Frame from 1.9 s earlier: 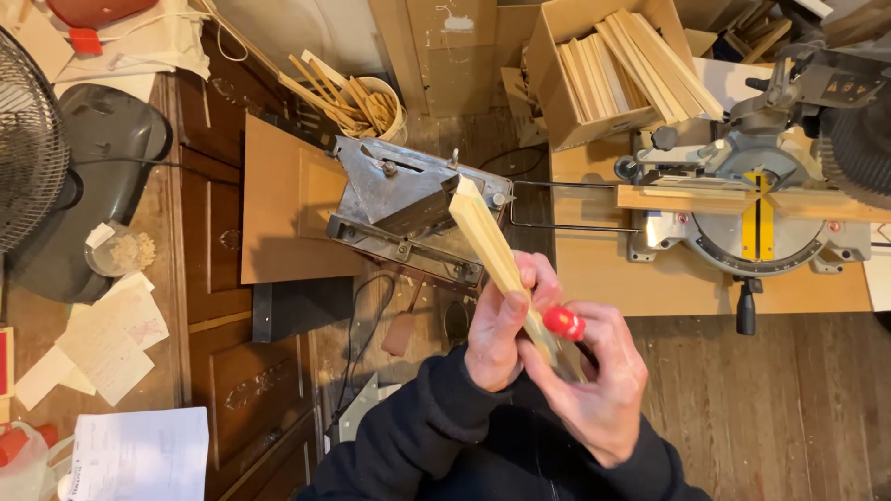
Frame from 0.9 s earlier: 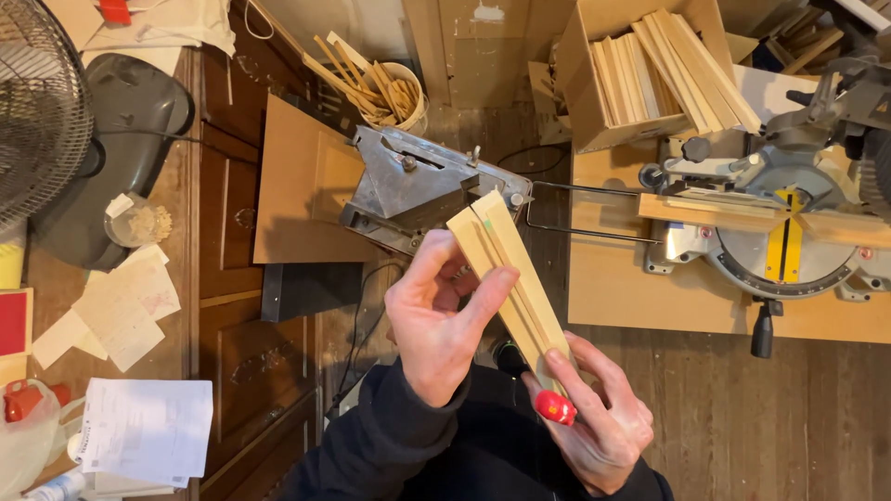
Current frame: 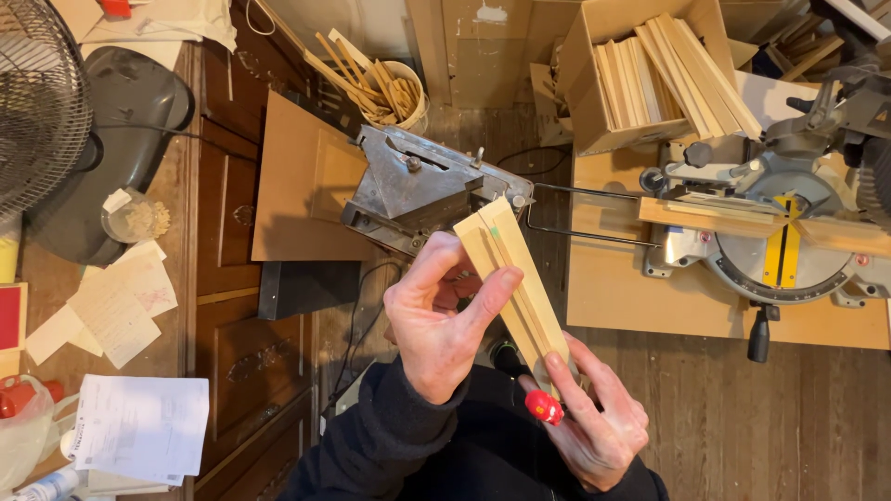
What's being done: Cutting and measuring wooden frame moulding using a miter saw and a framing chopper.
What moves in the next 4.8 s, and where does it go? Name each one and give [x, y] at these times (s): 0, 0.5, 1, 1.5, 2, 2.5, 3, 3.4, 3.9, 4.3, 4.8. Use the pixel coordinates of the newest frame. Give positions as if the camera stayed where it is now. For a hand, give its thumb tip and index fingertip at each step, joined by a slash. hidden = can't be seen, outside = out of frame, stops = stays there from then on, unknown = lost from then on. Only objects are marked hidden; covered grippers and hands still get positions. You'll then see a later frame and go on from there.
short wooden moulding piece: [511, 298] [513, 301] [513, 302] [512, 301] [519, 303] [522, 297] [516, 298] [522, 285] [536, 261] [547, 254] [545, 265]
long wooden moulding strip: [533, 289] [535, 292] [535, 293] [534, 293] [540, 296] [543, 291] [539, 290] [544, 280] [628, 375] [626, 364] [618, 360]
black pen with red topper: [546, 406] [544, 413] [542, 416] [538, 414] [542, 424] [558, 430] [566, 432] [585, 424] [670, 453] [632, 419] [627, 437]
left hand: [511, 277]/[501, 252] [514, 280]/[498, 250] [513, 278]/[498, 255] [512, 277]/[459, 204] [519, 268]/[489, 205] [459, 268]/[490, 201] [470, 258]/[493, 188] [544, 360]/[573, 304] [555, 296]/[559, 251] [573, 286]/[563, 238] [574, 306]/[568, 254]
right hand: [525, 378]/[553, 352] [526, 380]/[552, 355] [526, 377]/[549, 355] [527, 374]/[547, 353] [530, 377]/[550, 353] [534, 376]/[560, 352] [540, 383]/[564, 352] [552, 382]/[581, 347] [629, 436]/[672, 402] [620, 415]/[652, 387] [613, 409]/[647, 396]

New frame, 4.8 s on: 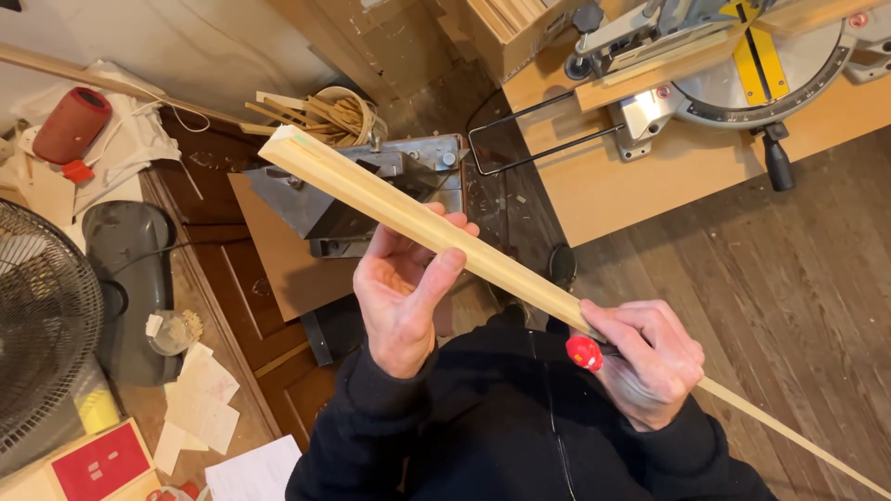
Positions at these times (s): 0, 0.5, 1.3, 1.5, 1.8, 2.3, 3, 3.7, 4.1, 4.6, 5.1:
short wooden moulding piece: [425, 231] [386, 265] [444, 277] [446, 276] [471, 269] [439, 283] [388, 252] [449, 254] [445, 261] [424, 243] [395, 215]
long wooden moulding strip: [536, 284] [541, 312] [465, 267] [465, 267] [488, 260] [456, 273] [516, 293] [467, 244] [464, 253] [513, 278] [547, 277]
black pen with red topper: [590, 351] [621, 317] [617, 409] [624, 414] [633, 414] [638, 416] [621, 383] [639, 385] [642, 391] [628, 387] [675, 337]
left hand: [453, 258]/[435, 212] [425, 287]/[411, 226] [444, 331]/[446, 261] [441, 334]/[442, 259] [257, 275]/[207, 155] [286, 258]/[252, 209] [547, 350]/[561, 297] [327, 218]/[302, 158] [291, 229]/[270, 161] [469, 335]/[477, 233] [564, 324]/[567, 277]
right hand: [574, 328]/[590, 303] [571, 369]/[587, 317] [571, 382]/[574, 350] [570, 379]/[577, 351] [575, 379]/[580, 349] [577, 381]/[578, 351] [565, 359]/[571, 328] [576, 352]/[583, 323] [574, 360]/[582, 325] [566, 354]/[575, 321] [629, 334]/[644, 280]

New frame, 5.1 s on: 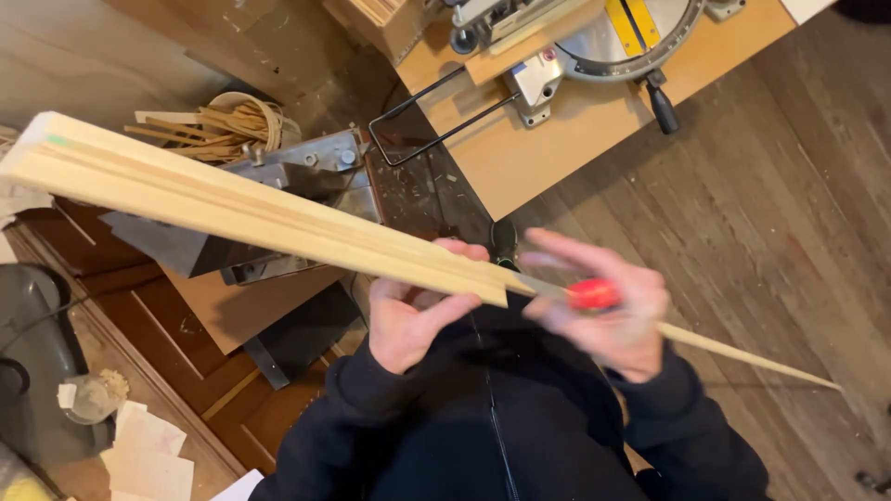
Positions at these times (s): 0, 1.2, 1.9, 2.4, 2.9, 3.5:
short wooden moulding piece: [271, 230] [279, 194] [281, 195] [268, 180] [396, 107] [454, 102]
long wooden moulding strip: [452, 259] [486, 245] [489, 246] [449, 232] [446, 224] [433, 216]
black pen with red topper: [582, 294] [576, 316] [576, 315] [528, 288] [571, 210] [522, 156]
left hand: [478, 303]/[472, 255] [472, 263]/[456, 218] [471, 262]/[454, 219] [457, 256]/[440, 213] [434, 235]/[424, 212] [424, 225]/[421, 205]
right hand: [539, 300]/[544, 243] [541, 290]/[549, 279] [539, 291]/[544, 277] [479, 285]/[486, 237] [530, 203]/[537, 190] [517, 145]/[517, 140]

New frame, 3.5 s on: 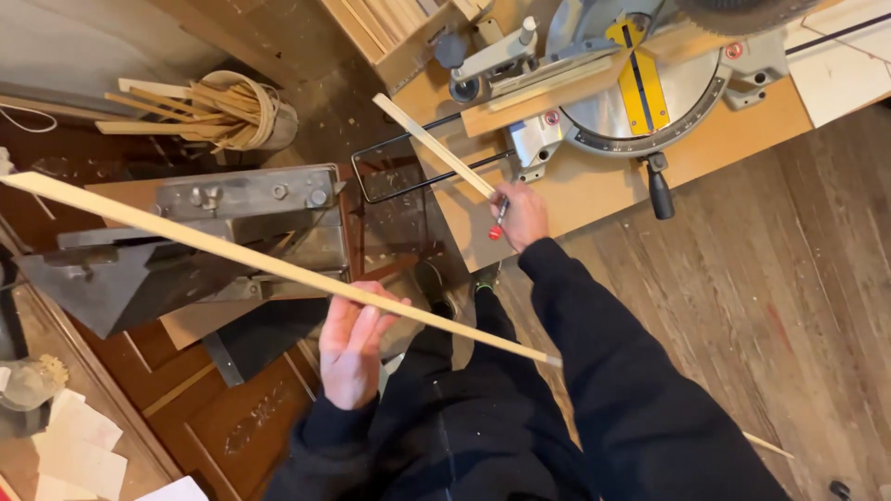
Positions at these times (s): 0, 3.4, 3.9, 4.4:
long wooden moulding strip: [383, 302] [449, 319] [406, 305] [413, 269]
black pen with red topper: [500, 218] hidden hidden [719, 221]
left hand: [372, 312]/[373, 288] [334, 330]/[337, 312] [271, 330]/[262, 323] [225, 318]/[222, 307]

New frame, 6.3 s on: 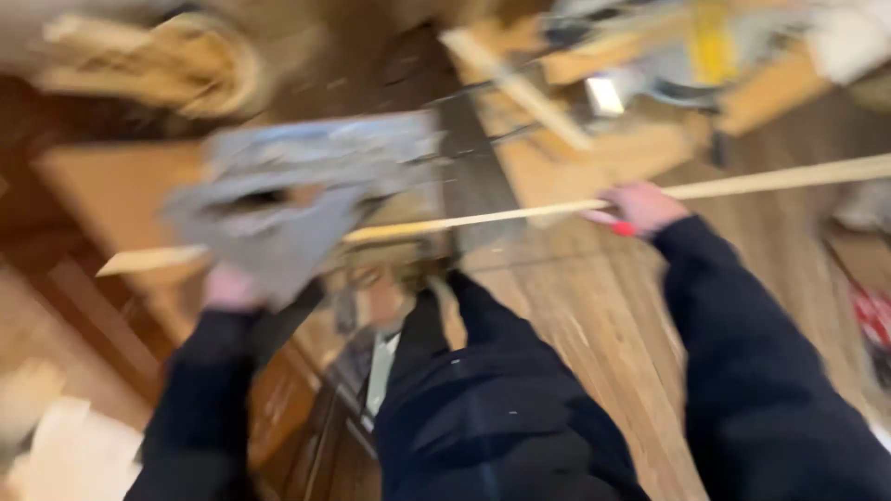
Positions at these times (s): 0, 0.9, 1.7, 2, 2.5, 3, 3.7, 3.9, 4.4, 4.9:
long wooden moulding strip: [529, 213] [499, 202] [570, 204] [571, 171] [519, 164] [486, 162] [483, 152] [499, 163] [515, 142] [471, 151]
black pen with red topper: [620, 221] [471, 221] [470, 239] [474, 217] [465, 224] [463, 196] [470, 198] [471, 233] [460, 219] [466, 209]
left hand: [311, 246]/[312, 231] [308, 246]/[301, 231] [308, 249]/[299, 233] [316, 234]/[305, 225] [314, 241]/[303, 233] [318, 234]/[299, 224] [324, 254]/[307, 246] [330, 267]/[315, 262] [320, 272]/[312, 258] [321, 253]/[303, 239]
right hand: [589, 219]/[603, 209] [437, 234]/[446, 210] [441, 252]/[446, 212] [446, 228]/[449, 188] [442, 227]/[438, 188] [433, 217]/[430, 180] [445, 213]/[439, 186] [451, 225]/[441, 188] [439, 217]/[428, 180] [450, 212]/[441, 183]

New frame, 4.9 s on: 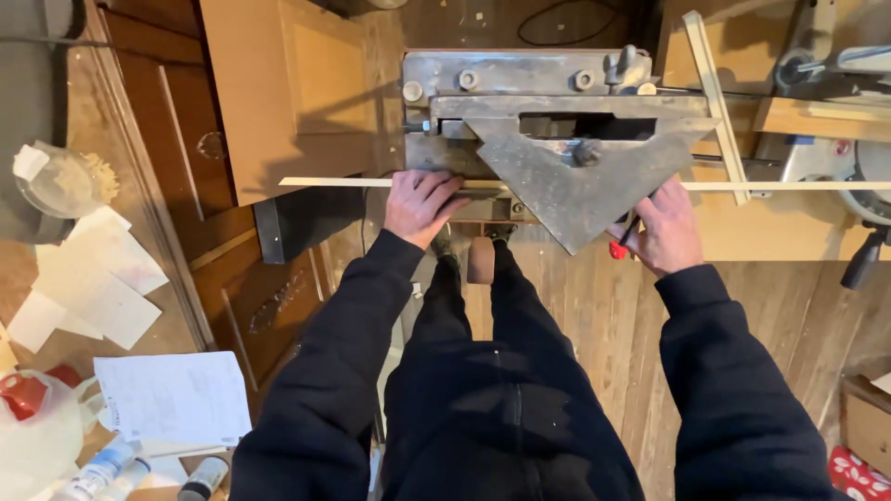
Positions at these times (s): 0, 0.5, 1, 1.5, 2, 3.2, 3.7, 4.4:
long wooden moulding strip: [696, 185] [703, 167] [715, 171] [688, 180] [687, 188] [674, 204] [662, 196] [672, 190]
black pen with red topper: [628, 232] [630, 225] [625, 249] [632, 220] [632, 214] [718, 242] [709, 221] [709, 221]
left hand: [463, 202]/[457, 181] [455, 197]/[455, 180] [457, 203]/[455, 178] [462, 208]/[460, 187] [464, 211]/[460, 194] [463, 217]/[458, 203] [467, 211]/[463, 198] [468, 210]/[463, 192]
right hand: [608, 227]/[623, 195] [633, 229]/[634, 204] [634, 230]/[634, 210] [606, 226]/[618, 199] [598, 231]/[613, 195] [708, 247]/[721, 236] [740, 246]/[759, 232] [603, 219]/[601, 196]

